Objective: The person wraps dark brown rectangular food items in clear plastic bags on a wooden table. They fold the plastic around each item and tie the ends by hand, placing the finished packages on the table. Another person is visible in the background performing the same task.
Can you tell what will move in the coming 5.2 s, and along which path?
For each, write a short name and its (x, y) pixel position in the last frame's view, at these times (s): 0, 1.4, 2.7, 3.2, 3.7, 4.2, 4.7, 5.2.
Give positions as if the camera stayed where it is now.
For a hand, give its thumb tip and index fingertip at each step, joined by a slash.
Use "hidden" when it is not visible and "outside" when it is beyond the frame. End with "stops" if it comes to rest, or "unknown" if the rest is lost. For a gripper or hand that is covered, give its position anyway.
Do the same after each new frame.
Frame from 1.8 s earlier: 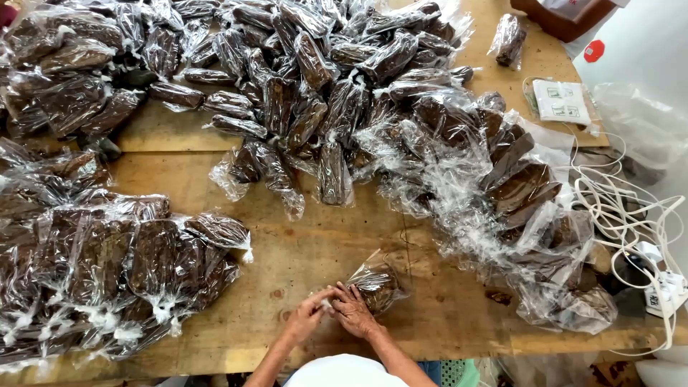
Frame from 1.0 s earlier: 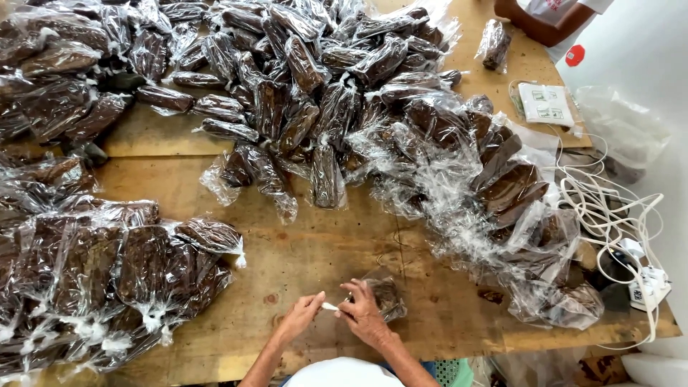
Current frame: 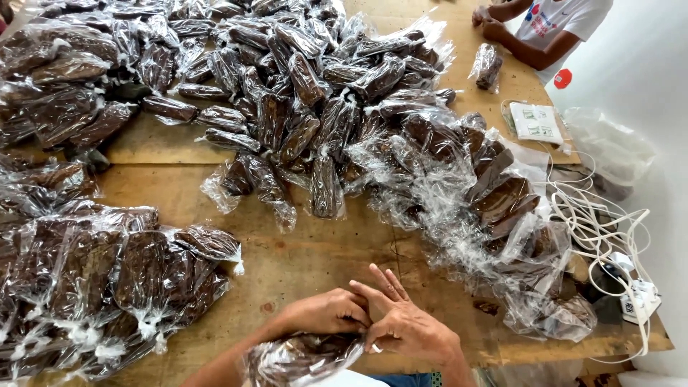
brown bundle in clear plastic bag: (303, 358) (367, 308) (364, 306) (367, 321) (348, 345) (214, 262) (221, 254) (221, 254)
left hand: (366, 333)/(371, 332) (374, 308)/(375, 300) (362, 306)/(363, 300) (344, 298)/(346, 303) (342, 340)/(339, 306) (210, 282)/(201, 283) (296, 265)/(288, 255) (306, 223)/(297, 210)
right hand: (363, 349)/(364, 353) (375, 307)/(375, 298) (369, 303)/(361, 301) (362, 339)/(357, 303) (346, 364)/(350, 345) (379, 335)/(385, 318) (371, 350)/(377, 327) (370, 341)/(377, 318)

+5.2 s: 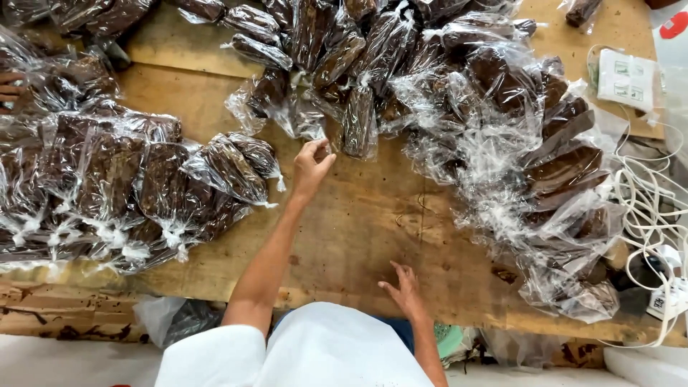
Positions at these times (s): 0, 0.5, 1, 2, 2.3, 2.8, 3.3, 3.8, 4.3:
brown bundle in clear plastic bag: (305, 112) (367, 283) (386, 270) (373, 253) (378, 248) (380, 260) (385, 262) (391, 261) (401, 272)
left hand: (335, 155)/(327, 139) (349, 220)/(349, 188) (380, 264)/(385, 251) (377, 227)/(371, 210) (385, 249)/(382, 237) (381, 250)/(371, 222) (388, 274)/(384, 242) (389, 271)/(385, 237) (402, 270)/(382, 259)
right hand: (380, 280)/(391, 261) (362, 263)/(364, 256) (406, 241)/(405, 235) (378, 252)/(377, 246) (394, 250)/(390, 243) (412, 248)/(404, 245) (416, 257)/(401, 250) (432, 258)/(417, 244) (414, 292)/(429, 229)

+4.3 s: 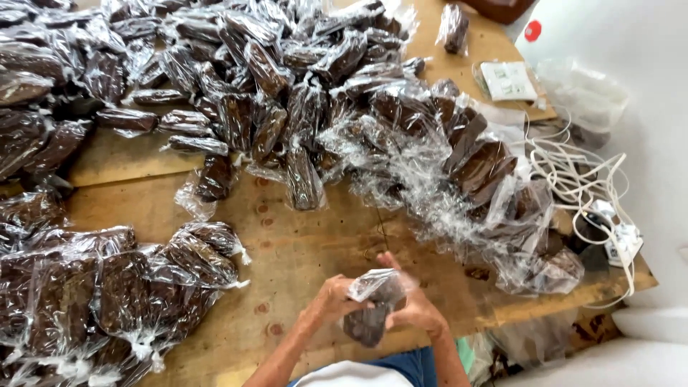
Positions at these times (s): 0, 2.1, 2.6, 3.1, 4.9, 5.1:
brown bundle in clear plastic bag: (371, 306) (369, 277) (371, 293) (371, 305) (361, 295) (361, 290)
right hand: (383, 321)/(382, 258) (388, 268)/(369, 262) (386, 269)/(380, 281) (385, 272)/(381, 289) (371, 279)/(362, 272) (377, 272)/(378, 267)

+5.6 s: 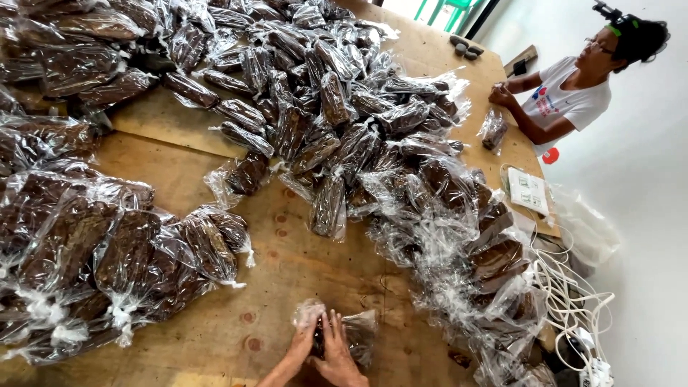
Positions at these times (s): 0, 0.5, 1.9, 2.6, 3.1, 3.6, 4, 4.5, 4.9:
brown bundle in clear plastic bag: (326, 335) (322, 329) (335, 340) (342, 361) (344, 371) (348, 372) (349, 375) (359, 339) (312, 316)
left hand: (316, 313)/(320, 303) (300, 310)/(310, 321) (292, 343)/(293, 350) (305, 343)/(302, 355) (299, 352)/(296, 351) (304, 355)/(304, 364) (295, 364)/(288, 361) (314, 339)/(304, 355) (350, 354)/(348, 360)
right hand: (313, 358)/(327, 315) (322, 334)/(334, 310) (322, 336)/(333, 312) (316, 356)/(311, 350) (309, 361)/(316, 364) (306, 371)/(309, 371) (306, 367)/(308, 368) (332, 341)/(333, 336) (355, 364)/(352, 359)

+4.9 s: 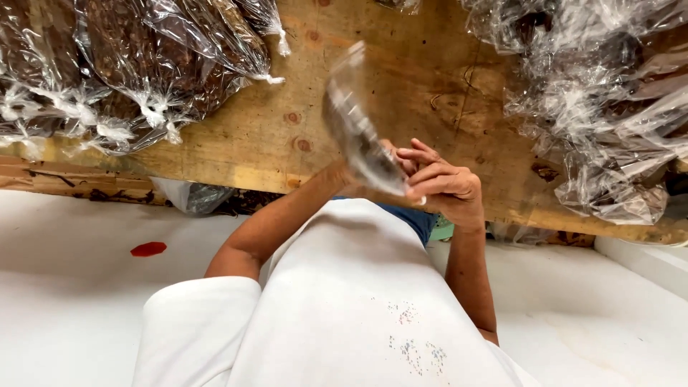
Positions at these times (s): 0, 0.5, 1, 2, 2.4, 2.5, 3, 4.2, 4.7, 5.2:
brown bundle in clear plastic bag: (360, 131) (363, 216) (408, 162) (397, 148) (360, 148) (358, 150) (361, 142) outside stops
short dark brown bundle in clear plastic bag: hidden hidden hidden hidden hidden hidden hidden outside (404, 142) (401, 149)
left hand: (408, 177)/(404, 182) (410, 181)/(411, 182) (420, 170)/(412, 149) (391, 159)/(390, 150) (326, 127)/(324, 129) (311, 122)/(307, 124) (341, 141)/(332, 127) outside (392, 174)/(393, 122) (389, 139)/(376, 116)
right hand: (410, 198)/(408, 191) (414, 196)/(413, 187) (425, 156)/(423, 150) (400, 152)/(394, 147) (353, 171)/(360, 129) (351, 171)/(357, 133) (374, 171)/(405, 132) (399, 174)/(423, 151) (382, 149)/(404, 117) (389, 169)/(417, 131)

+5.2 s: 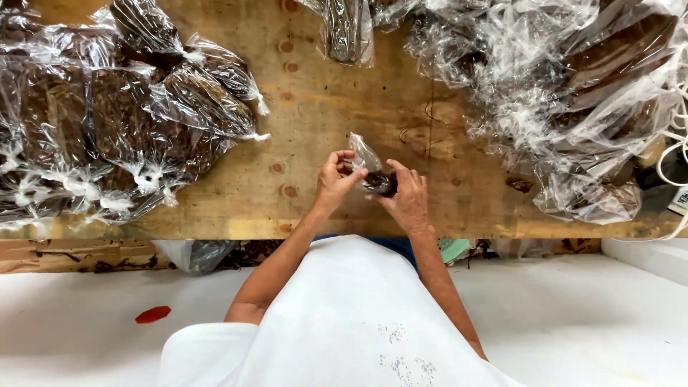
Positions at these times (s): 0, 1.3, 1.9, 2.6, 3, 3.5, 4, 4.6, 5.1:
short dark brown bundle in clear plastic bag: (375, 177) (364, 171) (372, 161) (375, 163) (378, 158) (354, 180) (360, 178) (377, 180) (375, 208)
left hand: (366, 171)/(352, 152) (318, 167)/(300, 161) (339, 167)/(339, 174) (325, 172)/(324, 170) (356, 180)/(333, 128) (350, 197)/(334, 160) (364, 207)/(371, 179) (369, 197)/(378, 175) (365, 213)/(377, 204)
right hand: (371, 198)/(389, 160) (387, 167)/(386, 153) (363, 164)/(371, 144) (340, 184)/(349, 145) (398, 150)/(391, 142) (424, 159)/(410, 154) (424, 185)/(436, 183) (391, 182)/(379, 184) (391, 185)/(378, 185)

